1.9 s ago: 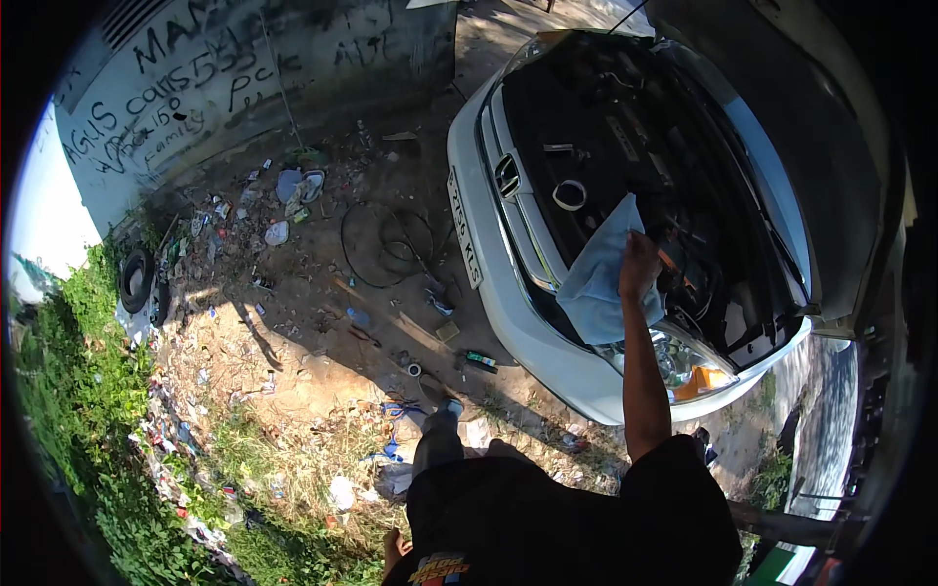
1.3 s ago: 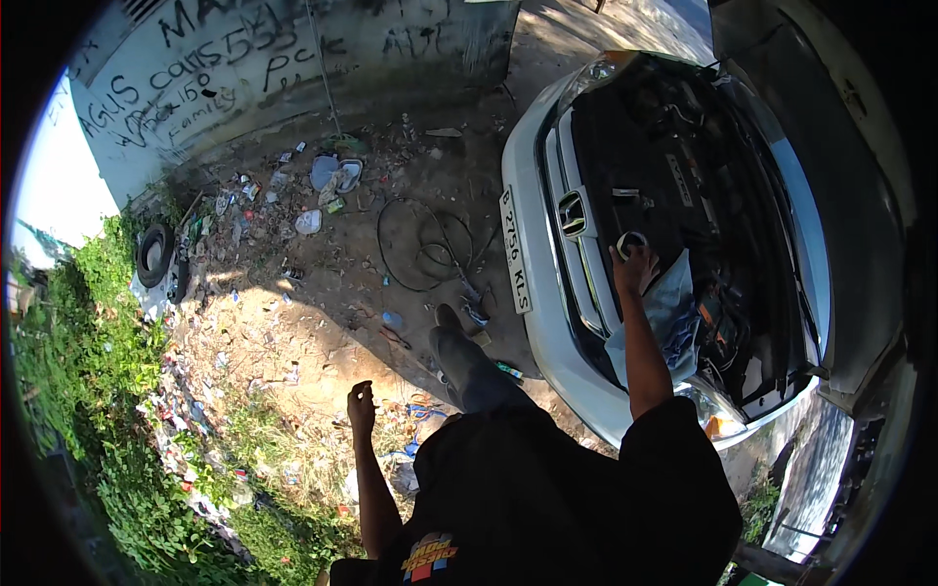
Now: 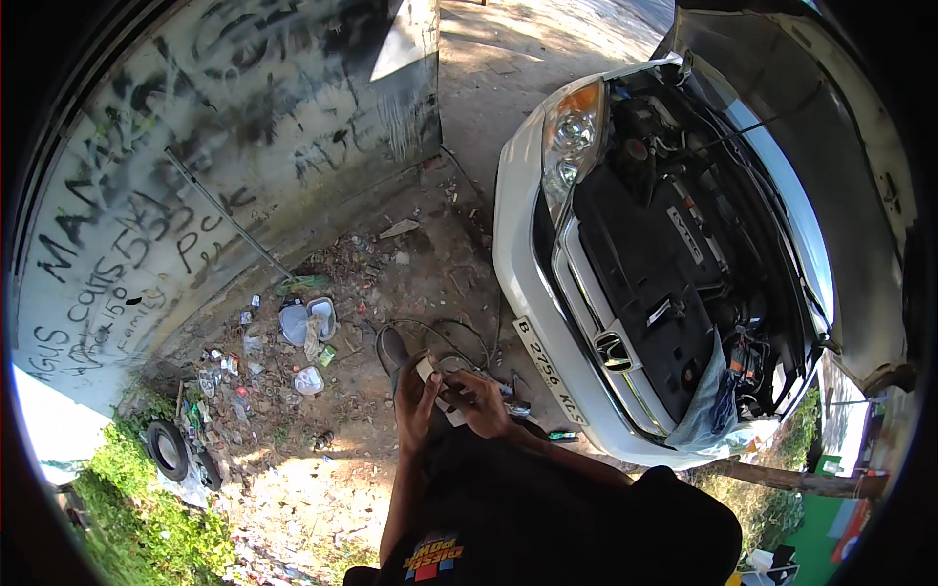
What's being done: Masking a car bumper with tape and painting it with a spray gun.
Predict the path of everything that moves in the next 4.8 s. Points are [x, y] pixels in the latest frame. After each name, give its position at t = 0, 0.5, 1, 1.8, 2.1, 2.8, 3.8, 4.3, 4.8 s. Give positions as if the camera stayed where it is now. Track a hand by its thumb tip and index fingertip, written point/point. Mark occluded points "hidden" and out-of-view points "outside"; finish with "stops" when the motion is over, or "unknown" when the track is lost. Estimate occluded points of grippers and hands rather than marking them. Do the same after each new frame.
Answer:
roll of masking tape: [438, 385] [342, 256] [380, 158] [473, 52] [501, 35] [512, 51] [496, 80] [483, 99] [485, 104]
left hand: [435, 375]/[426, 353] [345, 250]/[342, 235] [378, 164]/[382, 141] [472, 58]/[475, 29] [488, 31]/[502, 17] [505, 43]/[521, 49] [513, 71]/[534, 81] [501, 91]/[522, 96] [504, 92]/[507, 100]
right hand: [445, 396]/[441, 377] [354, 281]/[357, 263] [377, 181]/[381, 176] [458, 71]/[468, 66] [484, 54]/[498, 49] [532, 58]/[524, 60] [520, 103]/[507, 101] [503, 120]/[494, 115] [506, 122]/[497, 118]

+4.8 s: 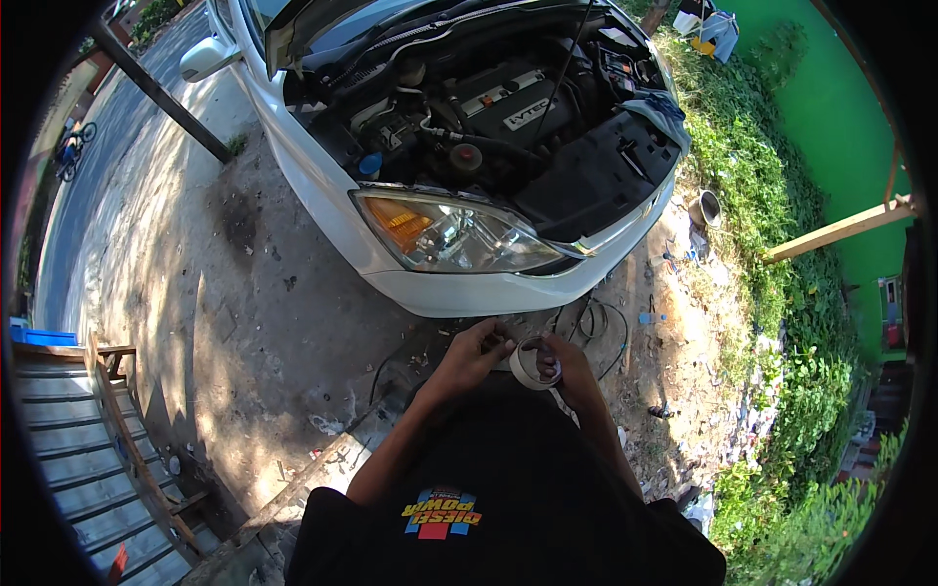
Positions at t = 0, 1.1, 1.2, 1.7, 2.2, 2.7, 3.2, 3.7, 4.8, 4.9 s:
roll of masking tape: [535, 365] [510, 370] [512, 374] [484, 346] [471, 305] [491, 313] [508, 304] [508, 308] [534, 290] [534, 290]
left hand: [510, 345]/[509, 338] [425, 326]/[424, 329] [422, 330]/[420, 332] [411, 319]/[410, 322] [403, 283]/[399, 283] [398, 278]/[392, 277] [403, 275]/[397, 276] [391, 275]/[387, 275] [404, 275]/[397, 274] [403, 274]/[397, 274]
right hand: [548, 335]/[531, 346] [491, 367]/[501, 364] [491, 373]/[502, 369] [489, 367]/[487, 351] [468, 320]/[467, 302] [492, 328]/[478, 315] [506, 310]/[492, 296] [506, 326]/[491, 316] [529, 300]/[515, 286] [529, 301]/[514, 287]

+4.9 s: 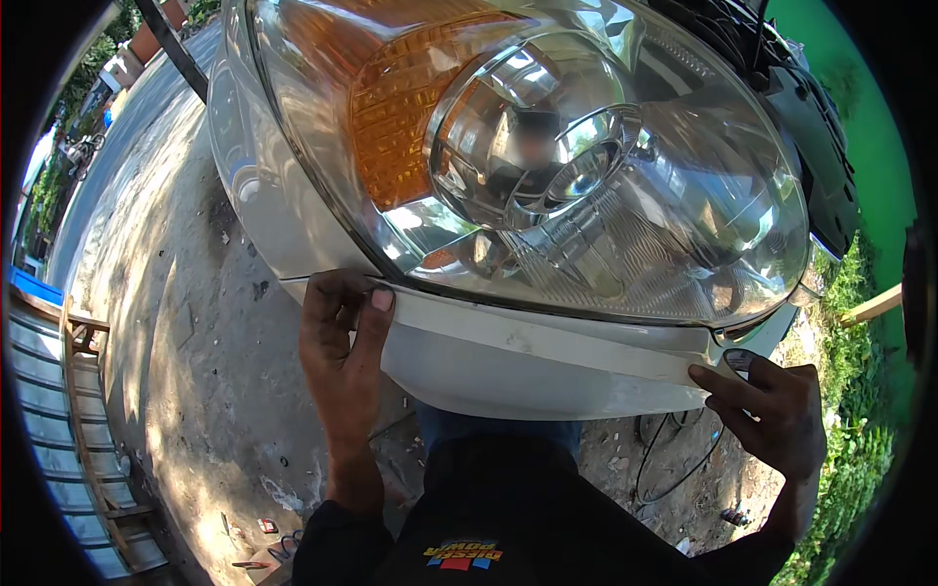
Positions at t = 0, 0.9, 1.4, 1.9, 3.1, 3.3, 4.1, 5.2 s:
roll of masking tape: [749, 377] [745, 384] [742, 389] [740, 391] [737, 375] [736, 380] [738, 363] [762, 358]
left hand: [387, 293]/[368, 288] [380, 289]/[362, 283] [376, 287]/[361, 280] [374, 279]/[327, 268] [424, 324]/[401, 299] [457, 367]/[417, 311] [484, 372]/[445, 307] [489, 377]/[458, 309]
right hand: [719, 401]/[707, 366] [715, 418]/[698, 383] [713, 425]/[695, 389] [714, 430]/[696, 392] [713, 419]/[692, 377] [708, 421]/[689, 382] [711, 409]/[692, 371] [717, 400]/[702, 359]

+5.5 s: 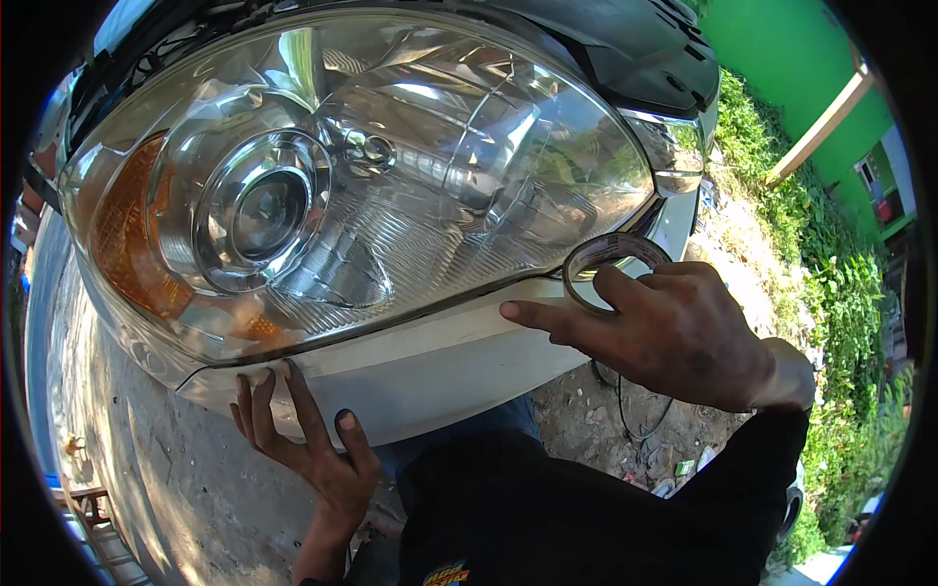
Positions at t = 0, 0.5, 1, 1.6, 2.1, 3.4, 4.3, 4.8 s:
roll of masking tape: [617, 272] [619, 273] [620, 274] [622, 274] [642, 316] [638, 282] [612, 270] [613, 267]
left hand: [339, 416]/[284, 366] [364, 414]/[310, 364] [406, 407]/[357, 352] [406, 415]/[360, 360] [381, 422]/[324, 373] [367, 412]/[321, 360] [364, 412]/[320, 361] [374, 413]/[330, 357]
right hand: [592, 330]/[526, 310] [579, 335]/[524, 300] [581, 331]/[524, 297] [596, 323]/[529, 298] [611, 370]/[549, 342] [603, 351]/[543, 312] [578, 324]/[519, 301] [576, 321]/[512, 294]

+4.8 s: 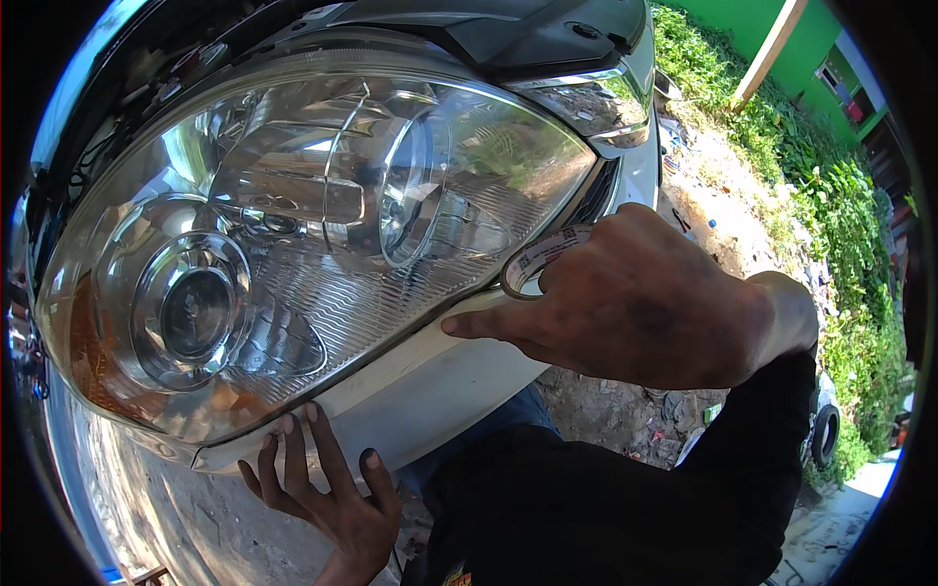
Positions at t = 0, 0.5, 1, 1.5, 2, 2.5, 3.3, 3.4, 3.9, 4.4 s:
roll of masking tape: [555, 264] [556, 267] [556, 267] [542, 279] [557, 271] [571, 257] [594, 244] [580, 246] [574, 253] [570, 258]
left hand: [361, 457]/[307, 415] [424, 425]/[389, 371] [460, 404]/[430, 351] [457, 396]/[437, 343] [458, 403]/[434, 349] [453, 405]/[443, 352] [482, 393]/[474, 337] [467, 393]/[458, 338] [448, 401]/[447, 348] [450, 396]/[446, 342]
right hand: [527, 331]/[451, 321] [533, 323]/[451, 319] [527, 331]/[455, 311] [540, 329]/[504, 304] [550, 317]/[498, 307] [554, 305]/[500, 293] [580, 300]/[529, 281] [560, 302]/[519, 282] [550, 311]/[506, 286] [546, 312]/[503, 289]

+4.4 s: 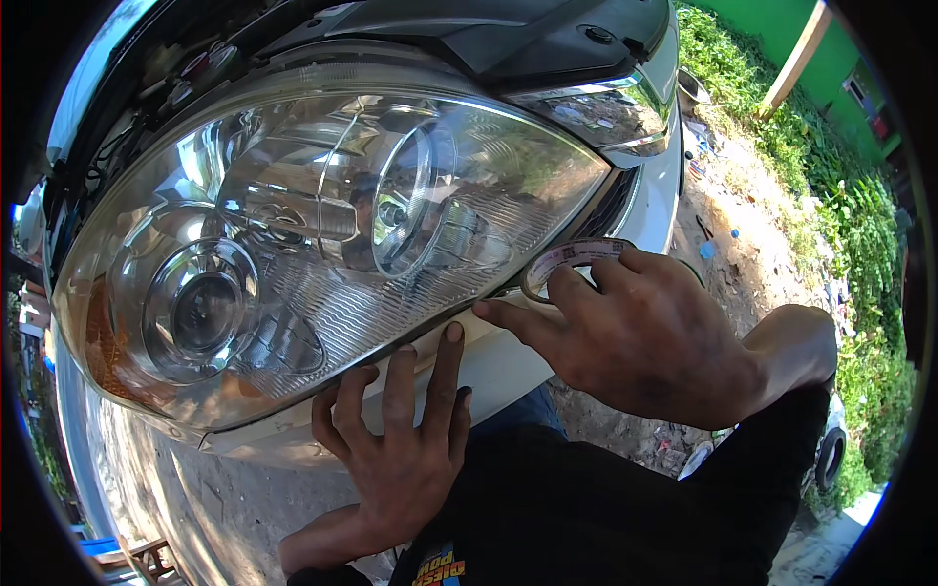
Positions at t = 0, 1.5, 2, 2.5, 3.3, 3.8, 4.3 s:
roll of masking tape: [577, 272] [551, 290] [551, 305] [583, 323] [589, 322] [589, 327] [581, 304]
left hand: [451, 400]/[449, 349] [446, 395]/[444, 341] [457, 389]/[456, 327] [513, 393]/[493, 324] [424, 436]/[356, 396] [305, 468]/[237, 456] [494, 436]/[499, 396]
right hand: [549, 326]/[508, 300] [556, 332]/[516, 309] [539, 336]/[496, 316] [554, 330]/[529, 301] [549, 304]/[539, 278] [564, 302]/[550, 285] [558, 306]/[548, 288]

